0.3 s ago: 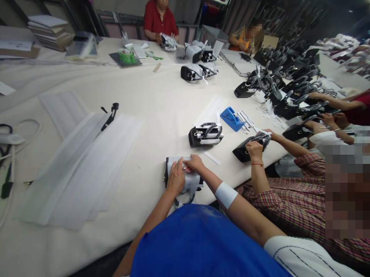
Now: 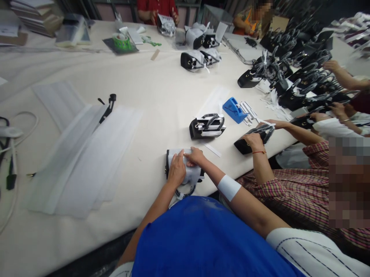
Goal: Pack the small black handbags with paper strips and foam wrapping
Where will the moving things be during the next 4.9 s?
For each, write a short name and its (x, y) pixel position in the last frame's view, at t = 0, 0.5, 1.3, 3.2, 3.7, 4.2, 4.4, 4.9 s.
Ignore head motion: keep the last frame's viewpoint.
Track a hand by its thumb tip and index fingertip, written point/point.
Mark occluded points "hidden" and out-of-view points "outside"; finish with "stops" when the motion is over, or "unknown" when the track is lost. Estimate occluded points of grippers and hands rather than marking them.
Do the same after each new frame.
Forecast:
small black handbag wrapped in white foam: (185, 168) (185, 165) (185, 163) hidden hidden hidden (180, 164) (185, 159)
small piece of clear tape: hidden hidden hidden hidden hidden (258, 105) (264, 98) (186, 146)
left hand: (167, 164)/(171, 151) (168, 163)/(171, 150) (160, 157)/(152, 151) unknown
right hand: (169, 155)/(174, 150) (174, 165)/(178, 150) (187, 146)/(184, 152) (243, 113)/(243, 114) (241, 116)/(243, 117) (247, 103)/(246, 106) (256, 97)/(249, 100) (177, 148)/(176, 152)

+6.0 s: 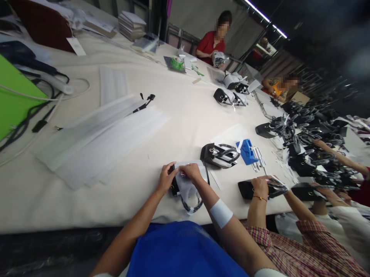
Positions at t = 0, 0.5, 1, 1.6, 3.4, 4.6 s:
small black handbag wrapped in white foam: (188, 180) (189, 186) (188, 185) (193, 185) (205, 174) (193, 171)
left hand: (164, 169)/(162, 163) (164, 169)/(162, 162) (164, 170)/(162, 163) (165, 170)/(162, 163) (191, 190)/(195, 185) (179, 158)/(182, 153)

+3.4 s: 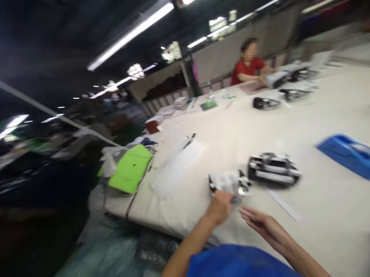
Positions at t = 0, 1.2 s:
left hand: (216, 201)/(220, 197) (207, 173)/(210, 168)

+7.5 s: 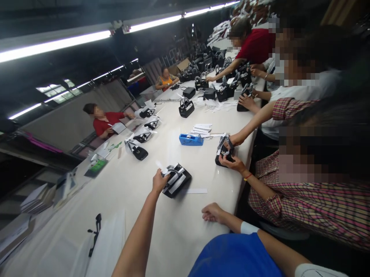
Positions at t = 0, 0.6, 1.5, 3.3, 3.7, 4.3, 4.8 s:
small black handbag with white paper strips: (176, 181) (172, 206) (173, 239) (172, 240) (173, 244) (168, 252) (173, 235)
left hand: (155, 174)/(151, 171) (146, 200)/(146, 203) (155, 271)/(152, 255) unknown
right hand: (188, 211)/(190, 214) (190, 212)/(190, 215) (160, 234)/(156, 231) (157, 227)/(156, 226) (157, 229)/(158, 226) (153, 228)/(159, 224) (153, 227)/(155, 224)

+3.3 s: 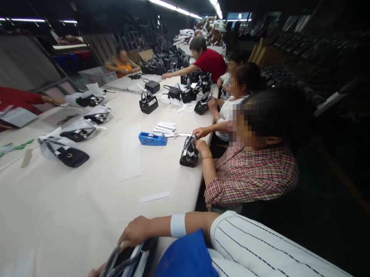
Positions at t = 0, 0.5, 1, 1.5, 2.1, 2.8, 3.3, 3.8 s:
small black handbag with white paper strips: (128, 262) (129, 267) outside (130, 256) (131, 254) (122, 258) (122, 258) (115, 272)
right hand: (106, 254)/(106, 251) (106, 257)/(108, 251) (101, 258)/(110, 248) (100, 256)/(104, 250) (104, 253)/(100, 253) (121, 248)/(117, 235) (143, 231)/(143, 222) (99, 274)/(81, 268)

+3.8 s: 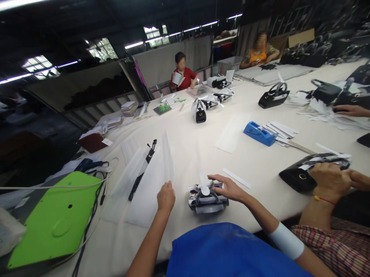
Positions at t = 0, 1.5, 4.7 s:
small black handbag with white paper strips: (208, 198) (217, 169) (205, 186)
white foam wrapping sheet: (159, 181) (205, 192) (202, 210)
left hand: (157, 190)/(157, 183) (194, 212)/(185, 201) (184, 220)/(181, 216)
right hand: (203, 189)/(196, 177) (213, 164)/(211, 164) (188, 208)/(183, 210)

